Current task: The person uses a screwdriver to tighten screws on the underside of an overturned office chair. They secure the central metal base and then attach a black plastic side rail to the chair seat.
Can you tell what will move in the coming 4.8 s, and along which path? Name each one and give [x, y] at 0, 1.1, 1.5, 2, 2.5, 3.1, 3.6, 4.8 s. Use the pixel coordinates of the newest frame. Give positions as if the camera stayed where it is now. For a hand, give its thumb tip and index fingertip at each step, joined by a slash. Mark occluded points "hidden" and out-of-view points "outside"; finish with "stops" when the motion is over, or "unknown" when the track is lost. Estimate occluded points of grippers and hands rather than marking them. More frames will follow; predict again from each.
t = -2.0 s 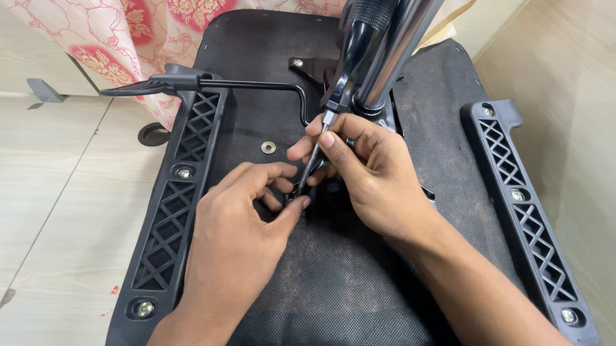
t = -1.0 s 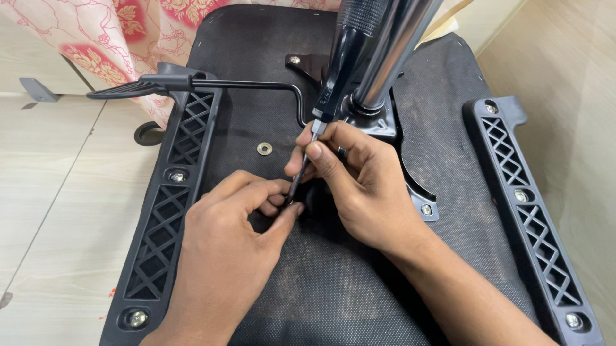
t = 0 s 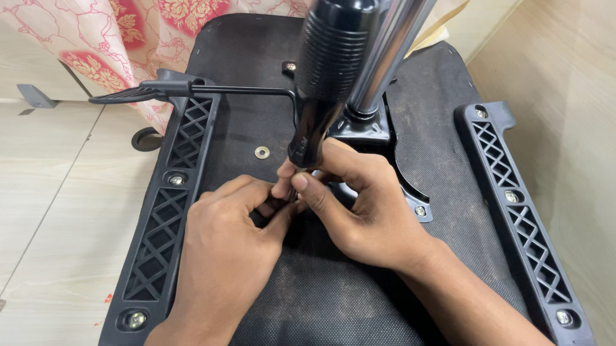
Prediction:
black-handled screwdriver: [320, 101] [331, 95] [328, 95] [321, 99] [329, 90] [314, 93] [314, 84] [308, 87]
left hand: [296, 202]/[280, 200] [295, 207]/[282, 202] [294, 209]/[283, 202] [296, 203]/[284, 199] [294, 208]/[279, 212] [299, 212]/[283, 217] [299, 210]/[281, 216] [303, 205]/[292, 196]
right hand: [299, 180]/[288, 175] [305, 174]/[301, 172] [299, 183]/[317, 183] [299, 184]/[294, 184] [302, 173]/[296, 174] [295, 175]/[289, 149] [303, 130]/[280, 99] [290, 152]/[281, 119]

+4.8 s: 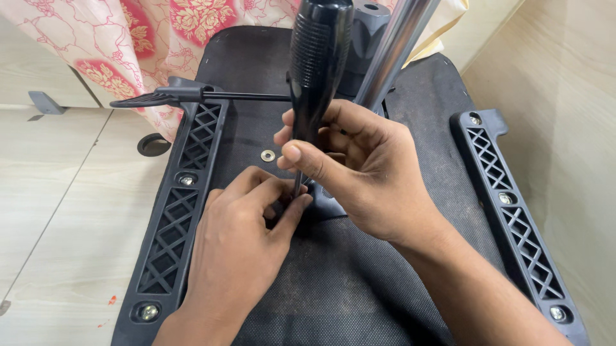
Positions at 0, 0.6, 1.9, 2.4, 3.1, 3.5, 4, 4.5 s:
black-handled screwdriver: [312, 91] [325, 93] [332, 101] [330, 102] [329, 99] [347, 91] [328, 93] [318, 94]
left hand: [306, 202]/[296, 194] [301, 202]/[300, 189] [303, 203]/[296, 197] [299, 200]/[296, 190] [295, 201]/[290, 191] [293, 201]/[294, 189] [292, 199]/[293, 185] [298, 199]/[289, 189]
right hand: [295, 150]/[287, 120] [298, 151]/[300, 122] [308, 173]/[296, 140] [296, 163]/[303, 130] [303, 154]/[300, 116] [301, 145]/[313, 118] [306, 151]/[296, 124] [294, 154]/[287, 127]

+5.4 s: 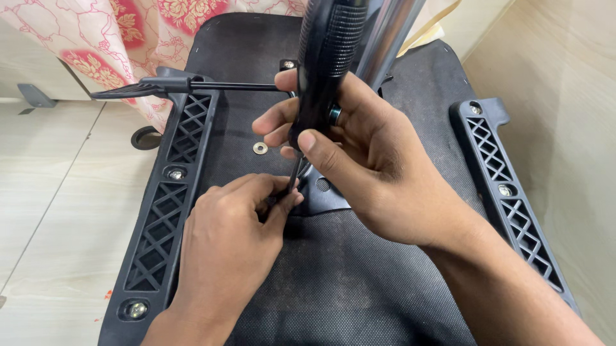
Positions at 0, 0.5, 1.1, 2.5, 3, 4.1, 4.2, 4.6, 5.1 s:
black-handled screwdriver: [320, 85] [327, 86] [331, 94] [429, 133] [479, 159] [508, 165] [509, 163] [539, 172] [570, 174]
left hand: [296, 198]/[287, 188] [298, 202]/[281, 190] [300, 202]/[281, 195] [314, 220]/[317, 203] [363, 226]/[363, 207] [378, 219]/[378, 209] [377, 218]/[377, 207] [389, 217]/[384, 207] [406, 217]/[402, 202]
right hand: [308, 140]/[288, 76] [304, 152]/[281, 125] [302, 163]/[287, 130] [383, 154]/[381, 133] [455, 162]/[440, 154] [477, 160]/[469, 158] [480, 159]/[471, 158] [500, 168]/[497, 163] [515, 172]/[518, 162]

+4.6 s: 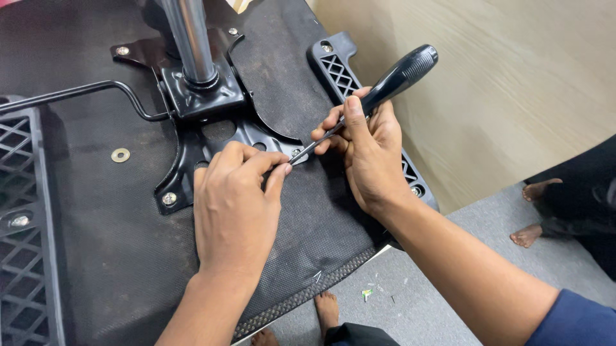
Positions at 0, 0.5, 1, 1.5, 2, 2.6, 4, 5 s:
black-handled screwdriver: [378, 94] [396, 90] [405, 94] [408, 96] [426, 97] [423, 97] [327, 44] [342, 46]
left hand: [288, 167]/[282, 161] [302, 162]/[295, 151] [305, 157]/[295, 150] [306, 159]/[297, 147] [310, 160]/[300, 141] [320, 152]/[309, 145] [315, 147]/[297, 155] [314, 145]/[301, 152]
right hand: [354, 99]/[352, 95] [364, 99]/[365, 91] [372, 102]/[362, 96] [381, 99]/[368, 100] [404, 95]/[389, 94] [399, 96]/[386, 95] [316, 93]/[301, 42] [320, 96]/[322, 79]

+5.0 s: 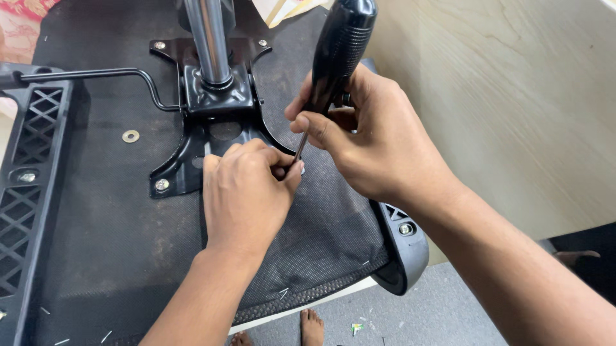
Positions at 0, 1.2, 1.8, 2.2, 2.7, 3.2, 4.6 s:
black-handled screwdriver: [330, 75] [324, 79] [337, 72] [340, 78] [345, 81] [343, 76] [387, 76]
left hand: [303, 166]/[290, 170] [304, 170]/[286, 174] [305, 165]/[292, 166] [304, 166]/[291, 170] [305, 169]/[292, 171] [303, 168]/[292, 169] [322, 159]/[321, 141]
right hand: [302, 118]/[307, 103] [304, 117]/[299, 94] [313, 111]/[314, 89] [310, 117]/[317, 95] [313, 115]/[323, 96] [327, 117]/[314, 85] [377, 82]/[368, 91]

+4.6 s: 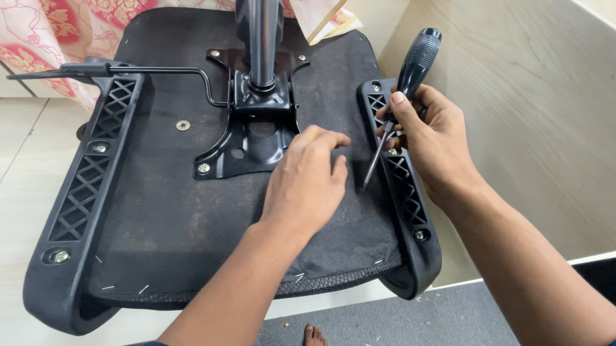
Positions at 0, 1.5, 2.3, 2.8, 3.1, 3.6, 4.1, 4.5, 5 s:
black-handled screwdriver: [406, 88] [472, 85] [432, 78] [394, 49] [393, 26] [359, 10] [342, 4] outside outside
left hand: [341, 158]/[342, 143] [384, 169]/[374, 145] [257, 124]/[262, 99] [282, 90]/[257, 45] [261, 94]/[272, 71] outside/[239, 7] [245, 1]/[268, 28] outside/[267, 8] outside/[287, 7]
right hand: [397, 93]/[389, 102] [465, 89]/[458, 73] [428, 78]/[416, 76] [382, 46]/[385, 43] [378, 21]/[390, 13] [344, 16]/outside [319, 18]/[332, 3] outside outside

